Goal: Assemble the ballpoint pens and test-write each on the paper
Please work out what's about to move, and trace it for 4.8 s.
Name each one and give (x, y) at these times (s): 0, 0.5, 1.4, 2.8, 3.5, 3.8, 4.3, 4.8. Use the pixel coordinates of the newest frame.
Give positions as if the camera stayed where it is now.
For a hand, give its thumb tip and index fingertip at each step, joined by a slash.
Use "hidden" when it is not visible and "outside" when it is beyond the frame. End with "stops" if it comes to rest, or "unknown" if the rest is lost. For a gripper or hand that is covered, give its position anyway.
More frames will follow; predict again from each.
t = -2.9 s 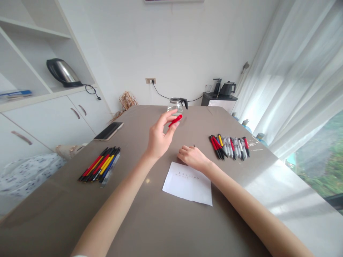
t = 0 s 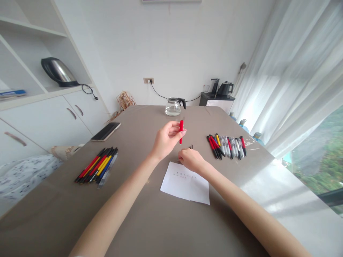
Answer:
red pen barrel: (181, 131) (183, 135) (187, 138) (184, 139) (184, 140) (183, 141) (180, 139) (178, 138)
thin ink refill: (192, 153) (192, 153) (192, 153) hidden (192, 123) (191, 123) (182, 125) (179, 126)
small white plastic pen part: (179, 160) (191, 136) hidden hidden hidden hidden hidden hidden
left hand: (186, 133)/(183, 127) (187, 139)/(186, 134) (190, 142)/(190, 138) (189, 142)/(188, 138) (187, 144)/(186, 140) (187, 144)/(186, 140) (184, 141)/(182, 138) (181, 140)/(181, 137)
right hand: (182, 159)/(183, 162) (195, 135)/(192, 135) (195, 133)/(189, 132) unknown

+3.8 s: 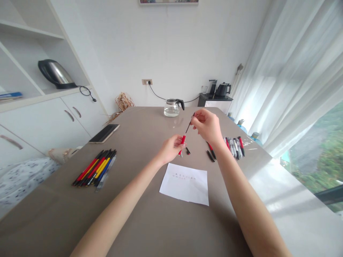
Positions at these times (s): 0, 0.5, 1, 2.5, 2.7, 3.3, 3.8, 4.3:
thin ink refill: (190, 124) (181, 127) (178, 127) (184, 132) (184, 132) (184, 133) (183, 133) (189, 137)
black pen grip with tip: (210, 156) (210, 156) (210, 156) (210, 156) (210, 156) (210, 156) (212, 157) (201, 124)
small metal spring: (182, 155) (182, 155) (181, 153) (186, 124) (185, 127) (185, 128) (184, 129) (191, 132)
left hand: (186, 145)/(185, 141) (183, 142)/(181, 139) (180, 141)/(180, 139) (185, 146)/(185, 144) (185, 145)/(185, 144) (185, 145)/(184, 143) (185, 144)/(185, 144) (188, 148)/(189, 146)
right hand: (195, 120)/(193, 119) (187, 128)/(185, 131) (184, 154)/(183, 153) (189, 125)/(187, 127) (188, 127)/(186, 128) (208, 150)/(210, 149) (209, 152)/(206, 149) (205, 120)/(203, 120)

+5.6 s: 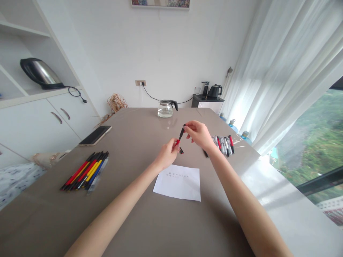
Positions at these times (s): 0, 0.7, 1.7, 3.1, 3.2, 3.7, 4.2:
red pen barrel: (176, 144) (174, 143) (174, 143) (173, 144) (174, 144) (173, 143) (170, 143)
black pen grip with tip: (182, 132) (179, 137) (179, 139) (176, 142) (177, 142) (177, 140) (174, 141)
left hand: (180, 146)/(181, 144) (177, 143)/(178, 144) (176, 143)/(176, 148) (174, 144)/(174, 150) (174, 145)/(174, 149) (173, 146)/(177, 146) (170, 145)/(169, 145)
right hand: (186, 128)/(185, 127) (184, 132)/(183, 133) (184, 137)/(184, 139) (179, 138)/(186, 145) (179, 137)/(187, 145) (181, 138)/(182, 142) (178, 139)/(183, 148)

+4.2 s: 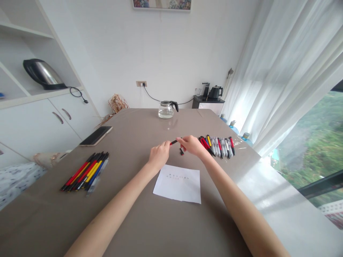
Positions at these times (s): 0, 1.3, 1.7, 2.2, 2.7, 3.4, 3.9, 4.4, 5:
red pen barrel: (170, 144) (165, 140) (166, 141) (167, 141) (169, 139) (199, 125) (212, 150) (202, 168) (198, 163)
black pen grip with tip: (174, 142) (152, 132) (152, 133) (152, 135) (155, 138) (183, 122) (192, 153) (187, 169) (187, 170)
black pen clip cap: (182, 152) (175, 148) (177, 146) (177, 146) (180, 141) (214, 127) (227, 146) (215, 166) (208, 156)
left hand: (170, 146)/(170, 146) (163, 135)/(161, 136) (166, 138)/(163, 137) (168, 140)/(164, 138) (166, 139)/(166, 138) (190, 150)/(183, 140) (211, 229)/(198, 192) (194, 204)/(199, 192) (209, 228)/(198, 191)
right hand: (178, 140)/(184, 149) (175, 147)/(175, 149) (178, 146)/(177, 147) (178, 146)/(177, 146) (182, 142)/(180, 142) (197, 119)/(190, 119) (190, 151)/(193, 151) (180, 168)/(182, 171) (180, 170)/(185, 174)

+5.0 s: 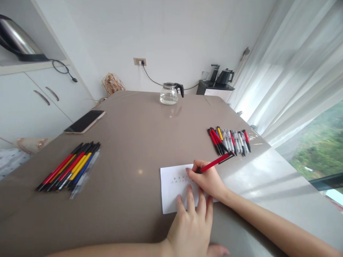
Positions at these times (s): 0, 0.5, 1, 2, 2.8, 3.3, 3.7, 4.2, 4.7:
red pen barrel: (213, 163) (216, 170) (212, 163) (211, 163) (211, 162) (213, 161) (223, 160) (239, 183) (229, 255)
black pen grip with tip: (198, 171) (197, 172) (197, 171) (197, 171) (197, 171) (199, 171) (203, 167) (214, 166) hidden
black pen clip cap: (229, 156) (236, 168) (227, 155) (226, 154) (225, 153) (226, 152) (241, 154) (265, 199) outside
left hand: (231, 253)/(212, 198) (230, 251)/(213, 197) (229, 250)/(212, 198) (229, 247)/(212, 198) (229, 247)/(211, 198) (229, 247)/(213, 198) (228, 249)/(213, 199) (229, 255)/(239, 230) outside/(223, 246)
right hand: (189, 171)/(196, 176) (190, 173)/(194, 174) (190, 171)/(196, 177) (192, 173)/(197, 177) (192, 172)/(197, 177) (194, 172)/(199, 176) (195, 164)/(201, 170) (204, 159)/(206, 165) (190, 182)/(195, 187)

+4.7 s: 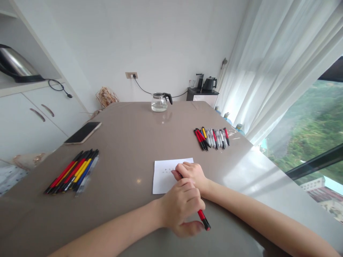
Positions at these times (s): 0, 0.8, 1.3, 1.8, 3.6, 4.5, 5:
red pen barrel: (201, 214) (180, 144) (196, 138) (195, 139) (199, 136) hidden hidden
black pen clip cap: (206, 224) (173, 138) hidden hidden hidden hidden hidden
blue ballpoint pen: (85, 172) (85, 172) (85, 172) (85, 172) (97, 164) (169, 135) (173, 139)
left hand: (206, 231)/(199, 212) (161, 142)/(170, 134) (101, 161)/(97, 158) (91, 158)/(89, 156) (105, 143)/(95, 146) (169, 139)/(166, 136) (167, 144)/(164, 142)
right hand: (175, 171)/(180, 175) (186, 152)/(186, 150) (197, 147)/(198, 147) (195, 147)/(199, 147) (202, 146)/(203, 148) (178, 123)/(174, 132) (180, 130)/(187, 140)

